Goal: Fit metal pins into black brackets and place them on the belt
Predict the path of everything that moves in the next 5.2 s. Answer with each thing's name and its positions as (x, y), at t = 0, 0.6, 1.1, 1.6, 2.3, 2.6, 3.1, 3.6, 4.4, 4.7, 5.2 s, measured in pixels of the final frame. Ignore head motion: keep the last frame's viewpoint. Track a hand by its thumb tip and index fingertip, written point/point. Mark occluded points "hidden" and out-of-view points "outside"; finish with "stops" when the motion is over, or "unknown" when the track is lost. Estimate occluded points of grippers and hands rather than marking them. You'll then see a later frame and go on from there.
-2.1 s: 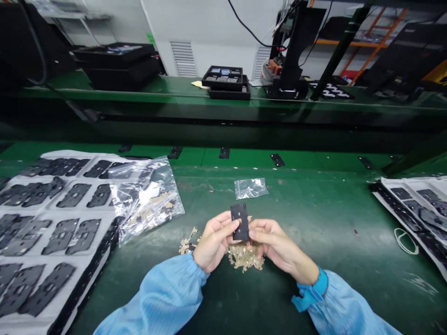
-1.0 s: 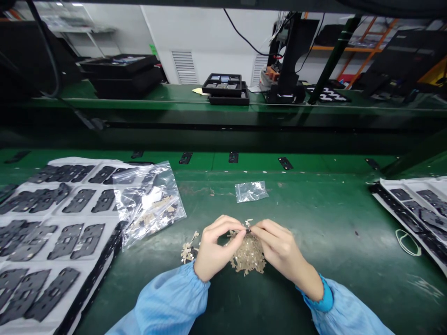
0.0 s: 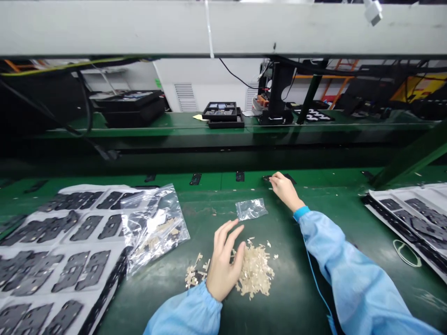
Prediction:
black plastic bracket: (240, 176) (229, 174) (223, 182) (138, 266) (192, 287) (173, 297) (154, 305) (187, 286) (235, 243) (230, 243) (231, 243)
small metal pin piece: hidden hidden hidden hidden (206, 267) (203, 272) (198, 272) (217, 262) (248, 243) stops
left hand: (240, 245)/(244, 227) (233, 242)/(242, 234) (221, 228)/(225, 222) (186, 237)/(196, 231) (208, 276)/(205, 279) (204, 278)/(203, 286) (194, 274)/(196, 273) (217, 261)/(216, 266) (246, 245)/(247, 251) stops
right hand: (272, 183)/(269, 186) (237, 178)/(239, 174) (234, 179)/(236, 176) (219, 235)/(216, 232) (244, 240)/(242, 243) (208, 276)/(209, 273) (203, 277)/(198, 279) (217, 263)/(218, 264) (251, 244)/(247, 249) stops

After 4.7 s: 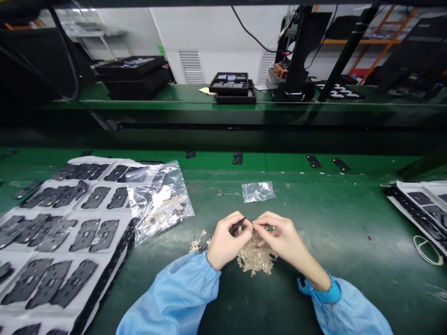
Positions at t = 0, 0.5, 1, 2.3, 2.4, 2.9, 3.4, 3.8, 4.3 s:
black plastic bracket: (237, 227) (238, 228) (236, 227) (235, 226) (237, 228) (233, 224) (243, 231) (241, 235) (232, 222)
small metal pin piece: (252, 223) (253, 224) (253, 225) (254, 225) (254, 224) (256, 224) (263, 217) (257, 224) (255, 222)
left hand: (250, 227)/(251, 234) (250, 230)/(251, 236) (250, 230)/(252, 235) (251, 224)/(251, 228) (252, 225)/(252, 229) (244, 224)/(248, 229) (252, 232)/(248, 237) (253, 230)/(259, 226) (250, 221)/(253, 221)
right hand: (256, 227)/(251, 231) (256, 228)/(253, 233) (254, 228)/(252, 232) (257, 225)/(257, 226) (257, 226)/(256, 227) (260, 223)/(259, 224) (267, 215)/(266, 216) (257, 223)/(258, 226) (260, 220)/(258, 221)

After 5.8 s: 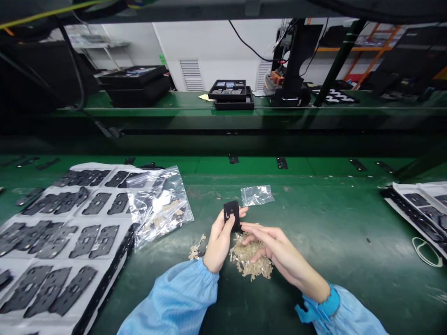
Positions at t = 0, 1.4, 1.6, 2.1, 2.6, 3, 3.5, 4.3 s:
black plastic bracket: (232, 215) (235, 219) (237, 220) (239, 223) (239, 222) (239, 223) (236, 217) (253, 234)
left hand: (235, 215)/(241, 207) (238, 216)/(244, 209) (240, 218)/(246, 211) (243, 221)/(250, 214) (242, 220)/(249, 213) (241, 220)/(248, 213) (239, 218)/(242, 203) (247, 229)/(249, 230)
right hand: (253, 229)/(241, 226) (257, 225)/(247, 227) (254, 228)/(247, 229) (247, 232)/(250, 235) (250, 228)/(249, 233) (250, 230)/(247, 234) (246, 235)/(242, 230) (262, 230)/(257, 233)

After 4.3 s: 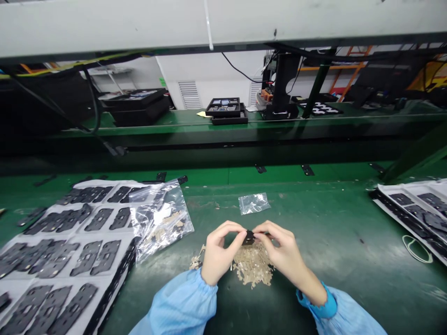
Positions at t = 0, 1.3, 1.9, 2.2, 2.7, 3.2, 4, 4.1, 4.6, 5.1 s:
black plastic bracket: (249, 237) (252, 160) (271, 172) stops
black plastic bracket: (261, 168) (261, 168) (268, 160) (209, 233) (157, 255) (189, 253) (231, 241) (237, 240) (232, 236) (235, 247)
left hand: (244, 234)/(246, 235) (232, 227)/(235, 211) (227, 219)/(234, 214) (225, 216)/(235, 210) (186, 240)/(193, 238) (205, 246)/(203, 248) (249, 232)/(246, 235) (251, 230)/(249, 234) (247, 233)/(250, 236) (245, 244)/(250, 238)
right hand: (258, 234)/(253, 237) (253, 174)/(253, 169) (264, 170)/(265, 168) (236, 224)/(230, 222) (253, 226)/(246, 228) (250, 230)/(246, 234) (252, 235)/(253, 236) (256, 231)/(258, 232) (254, 238)/(249, 236) (255, 239)/(248, 238)

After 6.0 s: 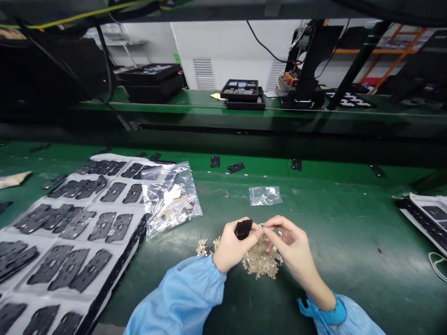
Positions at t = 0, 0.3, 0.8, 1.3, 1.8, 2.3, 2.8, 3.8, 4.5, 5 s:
black plastic bracket: (243, 229) (243, 229) (245, 231) (244, 229) (244, 232) (245, 231) (244, 230) (246, 235) (251, 237) (249, 240)
small metal pin piece: (261, 226) (261, 227) (261, 228) (260, 227) (260, 228) (261, 228) (263, 230) (262, 227) (279, 216) (264, 227)
right hand: (265, 230)/(265, 229) (266, 232)/(261, 234) (265, 234)/(259, 237) (265, 233)/(259, 235) (265, 235)/(260, 239) (264, 236)/(260, 240) (270, 229)/(267, 234) (264, 232)/(264, 235) (284, 217)/(282, 218) (267, 227)/(269, 230)

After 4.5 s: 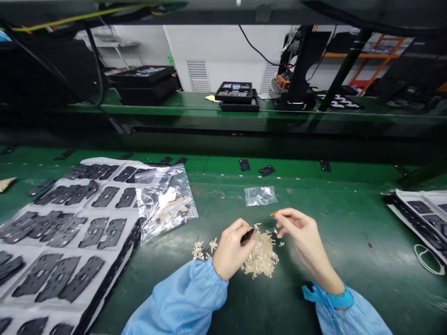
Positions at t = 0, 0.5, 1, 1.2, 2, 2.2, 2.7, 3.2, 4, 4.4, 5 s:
black plastic bracket: (247, 236) (244, 240) (238, 233) (237, 228) (235, 214) (239, 216) (239, 217) (242, 219) (246, 223) stops
small metal pin piece: (273, 215) (259, 226) (257, 227) (258, 227) (248, 226) hidden hidden hidden hidden hidden hidden
left hand: (251, 233)/(255, 238) (255, 233)/(260, 230) (253, 228)/(257, 228) (254, 227)/(257, 230) (239, 215)/(237, 206) (242, 216)/(238, 207) (244, 217)/(240, 209) (245, 218)/(242, 209) (251, 223)/(249, 214) (252, 225)/(250, 214) (250, 221)/(247, 212)
right hand: (278, 215)/(277, 217) (261, 226)/(264, 229) (261, 228)/(259, 226) (263, 226)/(261, 227) (261, 227)/(251, 228) (261, 224)/(249, 227) (262, 225)/(250, 226) (264, 221)/(254, 225) (256, 230)/(257, 233) (256, 233)/(258, 235) (253, 235)/(256, 232)

